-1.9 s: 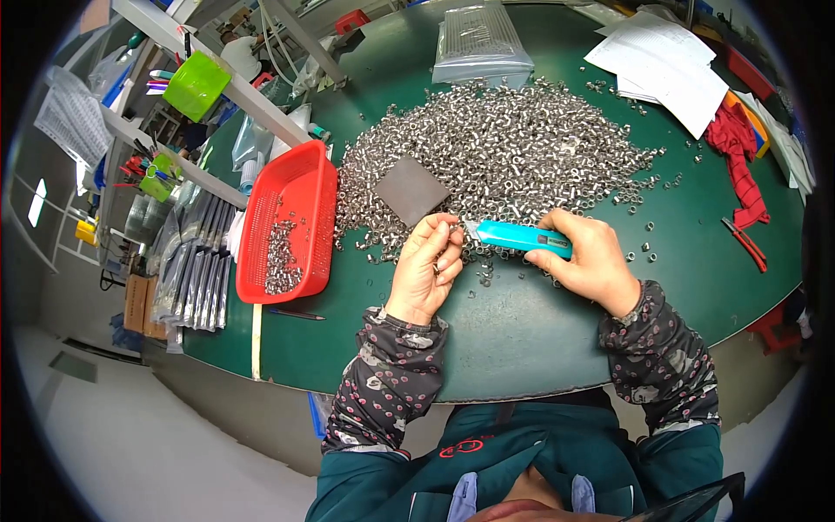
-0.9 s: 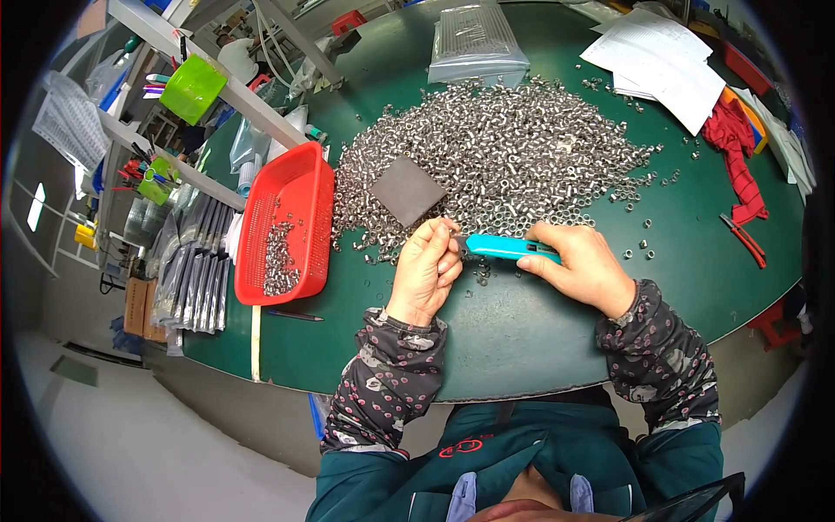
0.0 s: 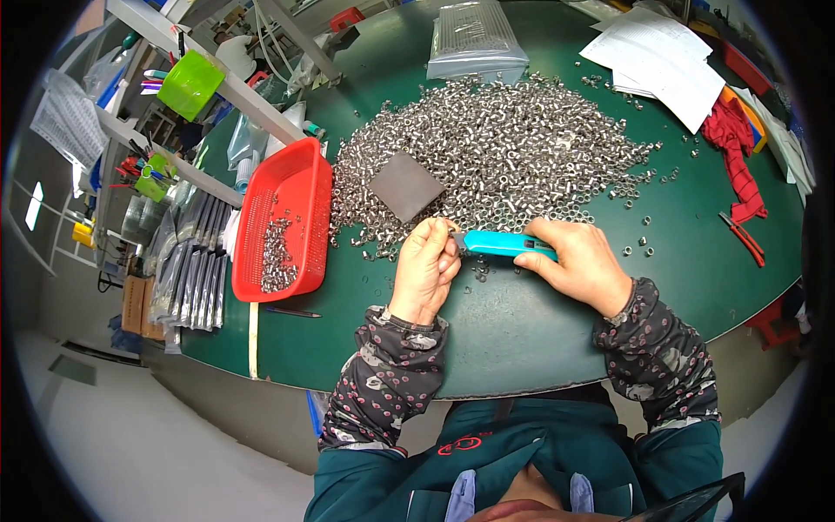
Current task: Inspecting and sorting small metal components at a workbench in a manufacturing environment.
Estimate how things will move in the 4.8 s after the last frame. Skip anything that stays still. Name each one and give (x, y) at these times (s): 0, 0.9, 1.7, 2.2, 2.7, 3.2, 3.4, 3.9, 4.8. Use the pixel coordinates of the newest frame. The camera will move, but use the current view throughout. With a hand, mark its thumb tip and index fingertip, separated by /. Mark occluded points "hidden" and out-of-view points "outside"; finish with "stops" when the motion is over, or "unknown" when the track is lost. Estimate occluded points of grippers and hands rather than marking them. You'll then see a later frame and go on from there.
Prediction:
small metal ring: (451, 231) (452, 232) (458, 243) (464, 250) (458, 238) (449, 228) (450, 228) (452, 231) (455, 235)
left hand: (438, 221)/(451, 229) (438, 218)/(450, 231) (451, 231)/(449, 248) (460, 242)/(460, 256) (453, 231)/(456, 246) (437, 222)/(446, 220) (440, 225)/(446, 220) (443, 228)/(449, 223) (444, 231)/(453, 231)
right hand: (525, 261)/(535, 242) (526, 261)/(538, 240) (531, 264)/(543, 241) (541, 260)/(547, 238) (541, 254)/(548, 230) (527, 260)/(541, 242) (525, 258)/(539, 247) (525, 261)/(537, 252) (529, 257)/(539, 234)

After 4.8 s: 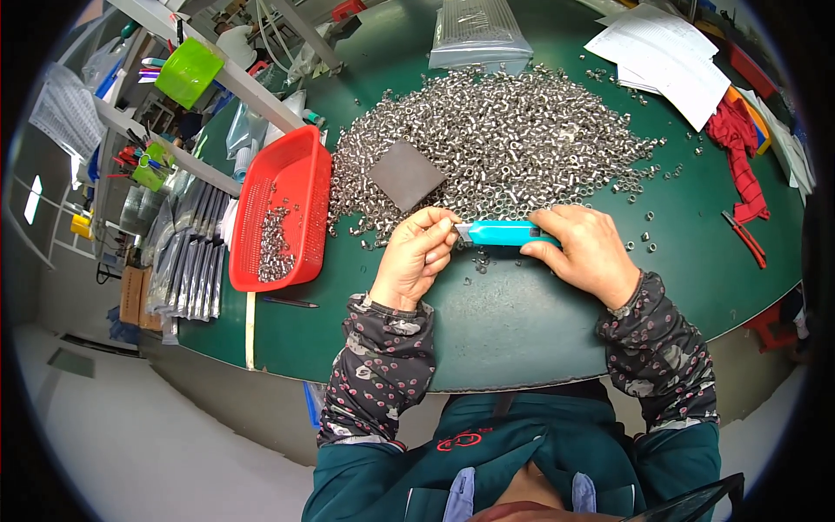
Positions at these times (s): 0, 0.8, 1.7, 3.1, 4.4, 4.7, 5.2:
teal utility knife: (509, 234) (500, 297) (526, 198) (514, 234) (518, 218) stops
small metal ring: (455, 226) (442, 211) (482, 236) (451, 215) stops
left hand: (445, 221)/(453, 221) (432, 211)/(445, 213) (474, 234)/(486, 237) (438, 212)/(450, 209) stops
right hand: (531, 250)/(541, 226) (530, 299)/(539, 274) (533, 220)/(544, 200) (530, 254)/(535, 234) (533, 241)/(541, 222) stops

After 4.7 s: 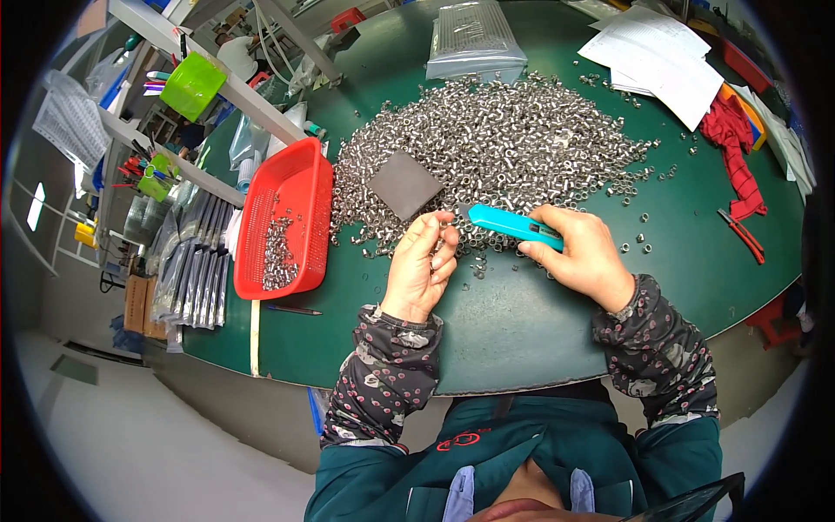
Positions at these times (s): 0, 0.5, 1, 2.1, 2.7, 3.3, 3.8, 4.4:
teal utility knife: (514, 226) (513, 228) (513, 227) (531, 180) (526, 199) (520, 217) (514, 235) (508, 242)
small metal ring: hidden hidden hidden (544, 273) (463, 227) (449, 223) (447, 221) (452, 226)
left hand: (430, 220)/(448, 217) (431, 219)/(448, 218) (430, 219)/(448, 215) (545, 286)/(533, 272) (451, 225)/(463, 222) (438, 219)/(454, 216) stops
right hand: (527, 248)/(536, 227) (526, 250)/(536, 231) (527, 249)/(536, 230) (543, 207)/(550, 189) (539, 225)/(545, 206) (534, 239)/(543, 219) (527, 256)/(535, 234) (524, 261)/(529, 242)

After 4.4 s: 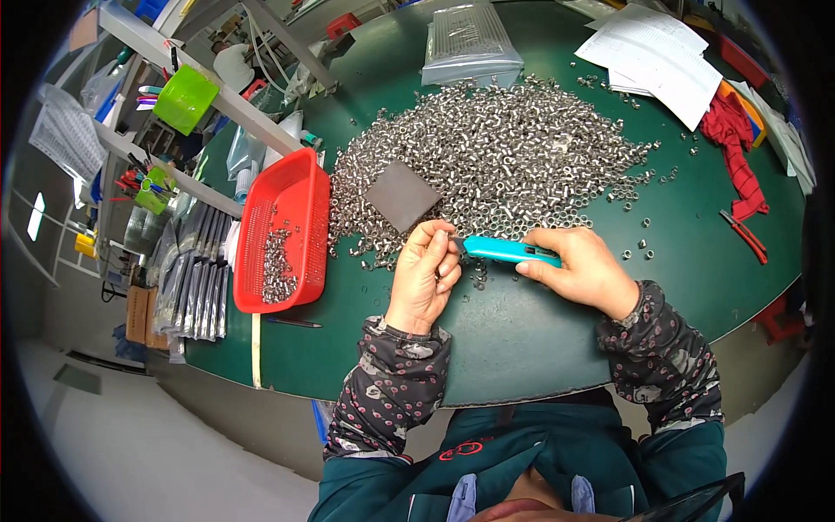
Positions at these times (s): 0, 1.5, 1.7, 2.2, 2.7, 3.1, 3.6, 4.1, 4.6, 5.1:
small metal ring: (450, 236) (449, 240) (449, 240) (448, 239) (448, 239) (447, 239) (449, 241) (452, 250) (460, 262) (468, 267)
left hand: (438, 234)/(447, 228) (432, 230)/(448, 236) (432, 230)/(448, 237) (433, 230)/(447, 239) (433, 229)/(446, 242) (433, 227)/(445, 243) (439, 229)/(444, 250) (446, 238)/(440, 260) (455, 251)/(448, 270) (464, 258)/(453, 279)

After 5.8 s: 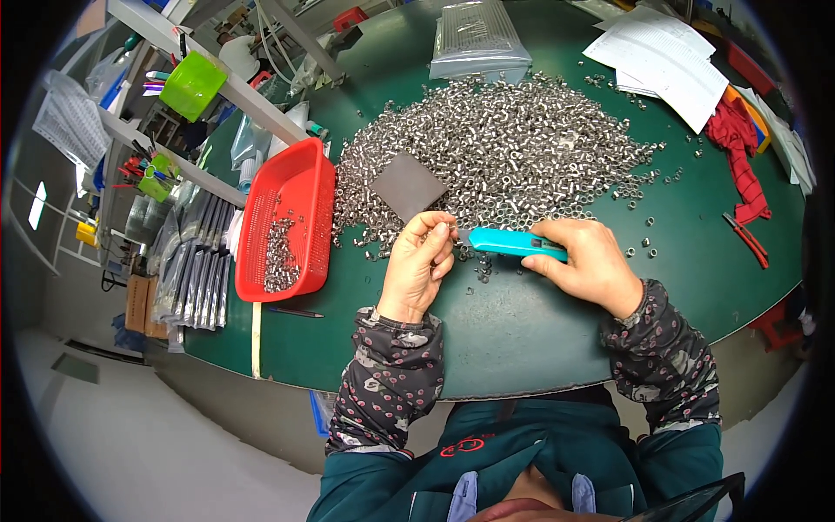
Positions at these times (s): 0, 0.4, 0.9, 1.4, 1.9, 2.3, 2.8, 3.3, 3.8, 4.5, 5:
teal utility knife: (514, 243) (512, 246) (513, 248) (513, 243) (512, 242) (511, 242) (518, 242) (508, 277) (505, 312) (501, 319) (501, 320)
left hand: (439, 224)/(446, 221) (445, 226)/(448, 221) (442, 228)/(451, 225) (446, 226)/(454, 227) (445, 224)/(455, 228) (444, 226)/(453, 229) (437, 222)/(451, 227) (444, 227)/(454, 224) (448, 230)/(466, 226) (446, 226)/(458, 223) (446, 228)/(460, 217)
right hand: (532, 262)/(539, 240) (526, 267)/(530, 247) (527, 265)/(530, 245) (531, 263)/(536, 238) (534, 261)/(538, 233) (534, 260)/(539, 232) (537, 258)/(545, 234) (533, 293)/(536, 264) (539, 296)/(552, 286) (537, 303)/(544, 290) unknown

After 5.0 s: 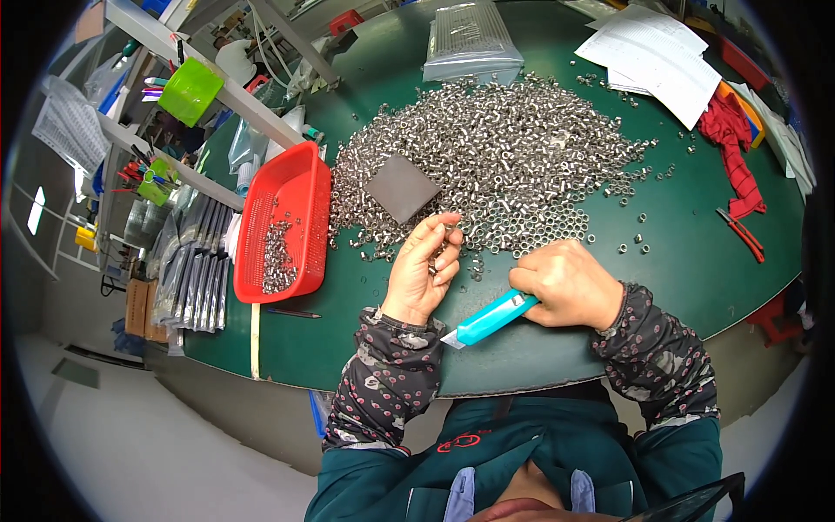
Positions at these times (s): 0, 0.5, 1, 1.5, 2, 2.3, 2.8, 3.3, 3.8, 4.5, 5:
teal utility knife: (495, 317) (495, 318) (495, 318) (514, 281) (552, 224) (576, 159) (572, 156) (533, 203) (508, 233) (502, 245) (499, 245)
small metal ring: hidden hidden hidden hidden hidden hidden (531, 232) (490, 233) (442, 220) (444, 227) (445, 230)
left hand: (439, 228)/(452, 217) (437, 224)/(452, 217) (430, 224)/(447, 221) (400, 218)/(406, 204) (236, 206)/(259, 208) (387, 224)/(384, 189) (529, 270)/(533, 258) (480, 231)/(478, 222) (428, 218)/(441, 215) (432, 222)/(442, 219) (431, 223)/(445, 223)

